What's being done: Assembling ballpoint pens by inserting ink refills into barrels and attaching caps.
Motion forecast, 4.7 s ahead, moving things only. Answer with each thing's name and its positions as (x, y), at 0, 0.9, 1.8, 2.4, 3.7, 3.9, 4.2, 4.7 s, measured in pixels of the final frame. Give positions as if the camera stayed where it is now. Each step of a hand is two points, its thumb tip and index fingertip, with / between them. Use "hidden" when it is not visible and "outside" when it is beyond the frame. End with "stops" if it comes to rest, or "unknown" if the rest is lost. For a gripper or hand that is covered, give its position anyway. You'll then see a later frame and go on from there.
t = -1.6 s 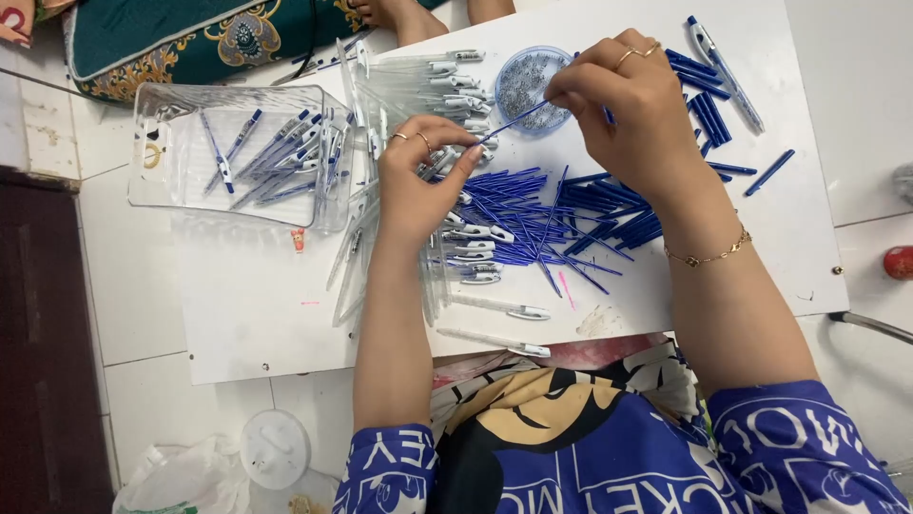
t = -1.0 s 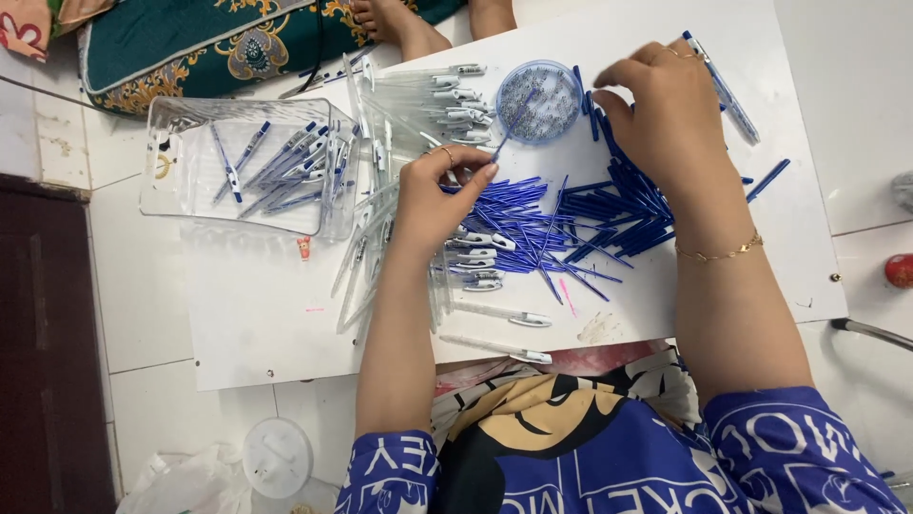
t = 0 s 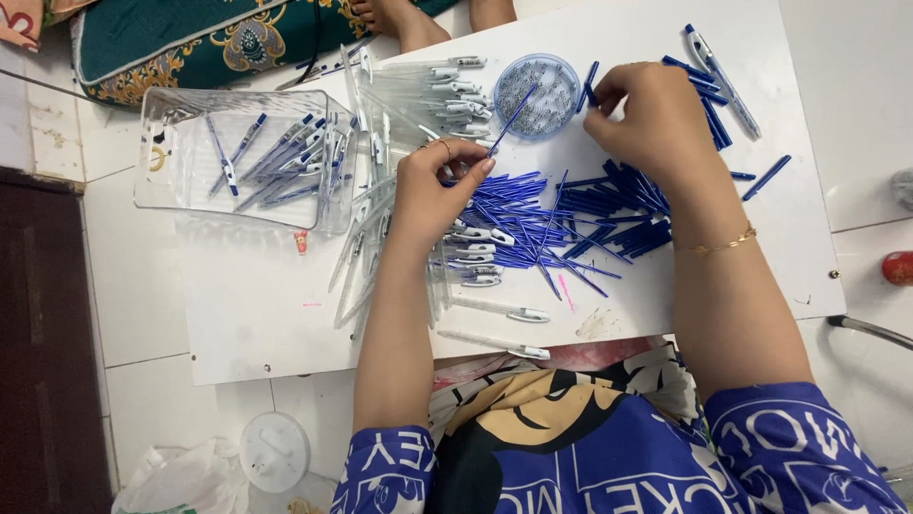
thin blue ink refill: (512, 121) (525, 125) (521, 114) (516, 113) (515, 122) (487, 145) hidden hidden
dark blue pen cap: (591, 96) (578, 71) (571, 82) (582, 72) (564, 87) (534, 122) hidden hidden
clear pen barrel with white clip: hidden hidden hidden (410, 158) (444, 159) (453, 159) (462, 162) (465, 157)
left hand: (489, 164)/(489, 156) (492, 170)/(494, 160) (446, 129)/(463, 116) (444, 178)/(427, 165) (470, 159)/(462, 146) (480, 153)/(474, 144) (489, 149)/(492, 147) (483, 151)/(487, 146)
right hand: (596, 115)/(593, 109) (563, 77)/(566, 94) (563, 73)/(566, 106) (574, 63)/(571, 84) (550, 82)/(554, 104) (519, 120)/(526, 134) (498, 155)/(514, 165) (487, 217)/(493, 106)

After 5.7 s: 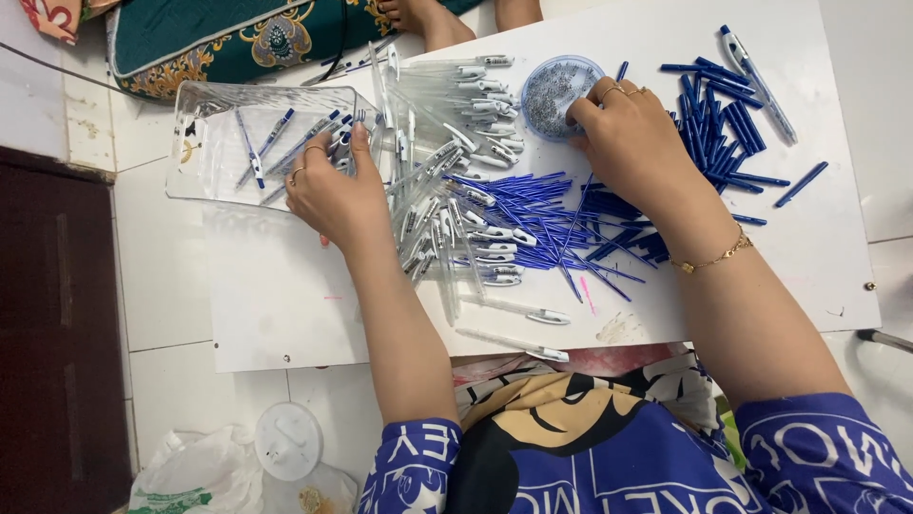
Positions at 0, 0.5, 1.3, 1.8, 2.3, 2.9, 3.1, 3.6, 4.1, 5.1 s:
thin blue ink refill: hidden hidden (516, 176) (458, 148) (455, 146) (482, 135) (502, 133) (562, 84) (579, 101) (567, 111)
clear pen barrel with white clip: hidden hidden hidden hidden hidden hidden hidden hidden (419, 166) (480, 156)
left hand: (356, 126)/(329, 135) (450, 135)/(451, 124) (527, 177)/(529, 168) (451, 133)/(447, 130) (434, 135)/(432, 134) (480, 133)/(473, 135) (514, 148)/(514, 144) (467, 185)/(466, 168) (439, 172)/(432, 157) (499, 152)/(504, 136)
right hand: (581, 134)/(579, 112) (581, 135)/(579, 127) (585, 116)/(580, 122) (532, 149)/(518, 141) (519, 169)/(503, 159) (523, 160)/(512, 147) (521, 163)/(510, 149) (540, 138)/(538, 126) (548, 122)/(540, 126) (541, 118)/(514, 141)

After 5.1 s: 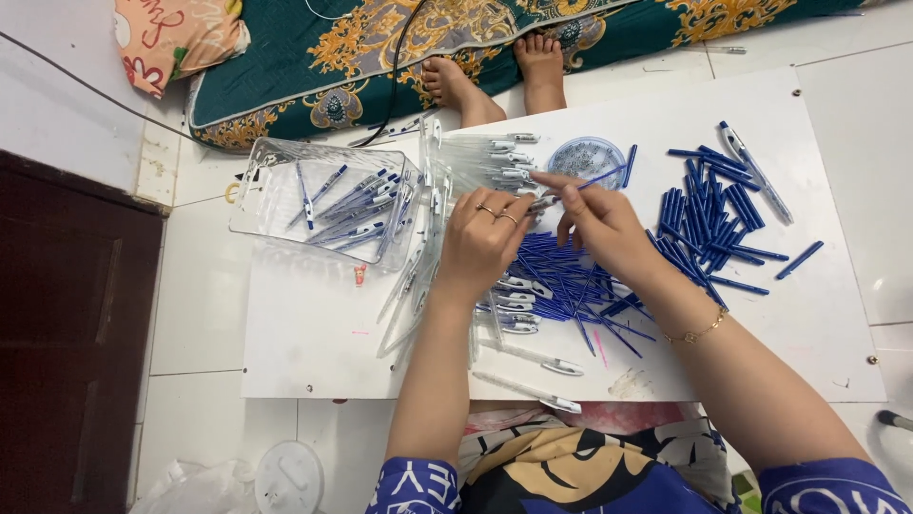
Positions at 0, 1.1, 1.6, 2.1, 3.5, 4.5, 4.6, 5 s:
thin blue ink refill: (588, 183) (544, 191) (544, 198) (528, 202) (548, 198) hidden hidden hidden
clear pen barrel with white clip: (511, 214) (493, 213) (498, 220) (491, 223) (495, 223) (502, 240) (503, 242) (486, 232)
dark blue pen cap: hidden (630, 168) (633, 169) (632, 177) (595, 178) hidden hidden hidden
left hand: (527, 212)/(532, 199) (530, 214)/(509, 216) (534, 217)/(512, 221) (527, 216)/(507, 219) (529, 218)/(509, 219) (550, 257)/(534, 253) (551, 256)/(540, 255) (545, 249)/(526, 247)
right hand: (566, 186)/(540, 204) (638, 159)/(633, 157) (648, 167)/(639, 151) (655, 183)/(649, 177) (615, 181)/(580, 179) (545, 275)/(548, 243) (549, 269)/(544, 223) (537, 258)/(538, 222)

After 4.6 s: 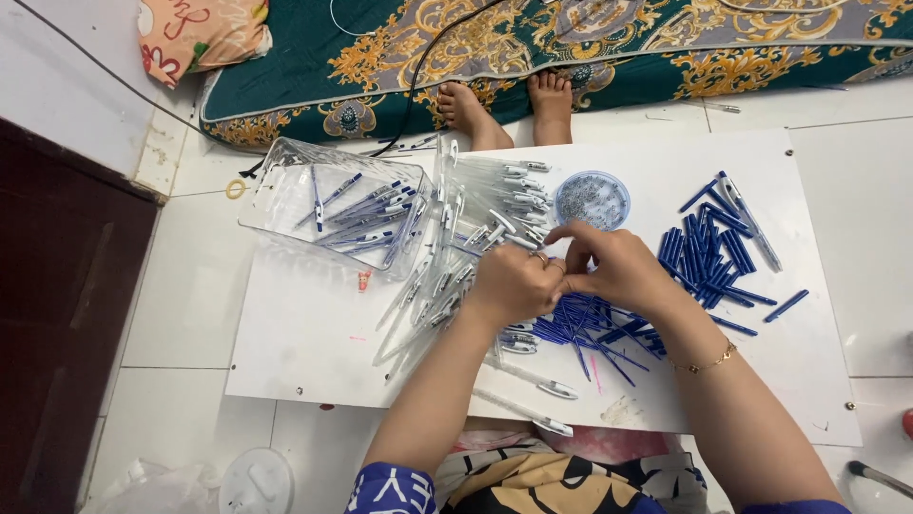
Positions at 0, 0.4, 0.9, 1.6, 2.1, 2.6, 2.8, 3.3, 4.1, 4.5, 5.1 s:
clear pen barrel with white clip: (511, 260) (496, 248) (373, 210) hidden hidden hidden hidden hidden hidden hidden hidden
thin blue ink refill: hidden hidden hidden hidden hidden hidden hidden hidden (537, 248) (521, 222) (515, 218)
left hand: (555, 277)/(545, 275) (552, 270)/(534, 266) (419, 194)/(426, 213) (469, 198)/(467, 200) (510, 226)/(500, 221) (512, 249)/(512, 241) (519, 249)/(519, 241) (543, 281)/(539, 268) (542, 250)/(544, 247) (517, 218)/(511, 211) (501, 206)/(488, 202)
right hand: (553, 290)/(552, 245) (543, 278)/(545, 244) (563, 245)/(566, 240) (576, 239)/(578, 236) (579, 240)/(584, 236) (596, 233)/(594, 214) (596, 235)/(593, 224) (598, 222)/(595, 222) (603, 214)/(597, 204) (567, 228)/(559, 219) (566, 235)/(557, 228)

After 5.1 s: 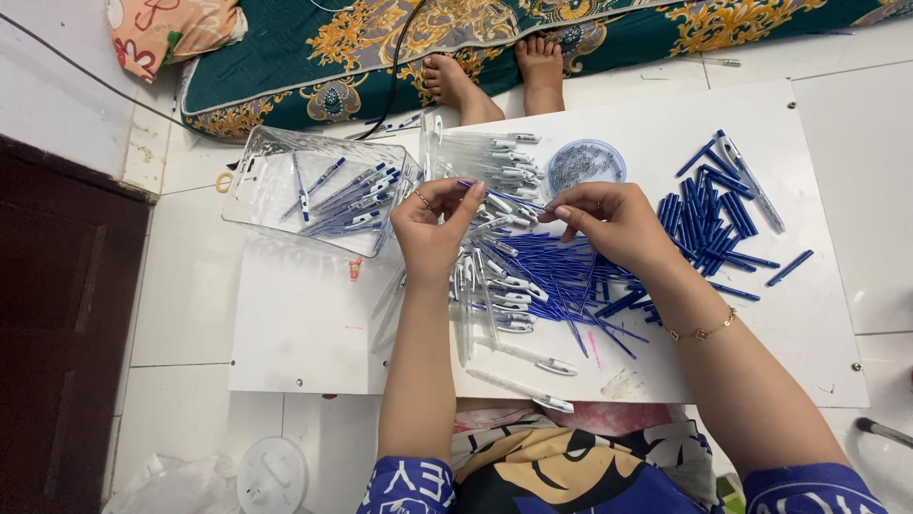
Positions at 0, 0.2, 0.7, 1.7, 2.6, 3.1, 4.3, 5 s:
thin blue ink refill: (502, 197) (500, 196) (511, 200) (455, 169) (529, 167) (571, 195) stops
dark blue pen cap: hidden hidden hidden hidden (682, 175) (626, 155) (627, 154) (619, 162)
left hand: (486, 186)/(472, 182) (484, 185)/(470, 181) (503, 193)/(491, 187) (483, 183)/(484, 185) (523, 206)/(512, 204) (542, 229)/(537, 221) stops
right hand: (557, 211)/(547, 205) (556, 211)/(547, 205) (551, 214)/(542, 208) (613, 178)/(608, 167) (673, 181)/(670, 177) (643, 146)/(637, 139) (641, 150)/(633, 137) (629, 160)/(621, 146)

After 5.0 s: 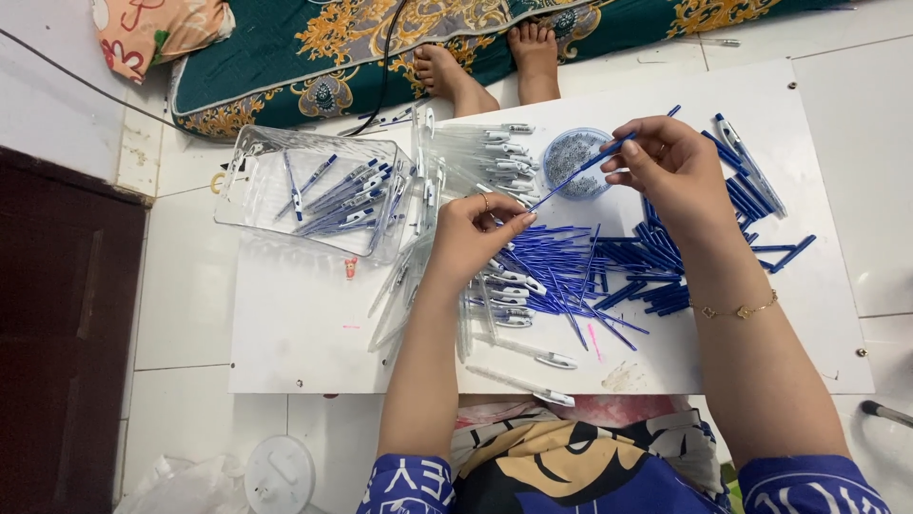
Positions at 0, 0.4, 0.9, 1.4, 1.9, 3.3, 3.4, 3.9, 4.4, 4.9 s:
thin blue ink refill: (562, 184) (561, 185) (552, 175) (549, 180) (558, 164) (552, 156) hidden hidden hidden hidden
dark blue pen cap: (612, 148) (594, 161) (613, 145) (607, 149) (618, 137) (615, 135) (614, 138) (558, 172) (547, 190) hidden
clear pen barrel with white clip: hidden hidden hidden (468, 188) (466, 172) (479, 174) (472, 185) (507, 193) (505, 204) (344, 189)
left hand: (530, 219)/(526, 212) (531, 213)/(528, 210) (482, 210)/(490, 186) (477, 201)/(485, 193) (483, 173)/(477, 178) (485, 178)/(495, 166) (485, 181)/(492, 178) (522, 188)/(531, 181) (533, 186)/(536, 187) (391, 160)/(387, 159)
right hand: (622, 146)/(614, 133) (604, 158)/(594, 145) (624, 144)/(616, 128) (621, 146)/(612, 133) (635, 134)/(629, 121) (630, 128)/(626, 115) (614, 145)/(615, 136) (561, 185)/(557, 163) (551, 196)/(542, 181) (547, 203)/(546, 144)

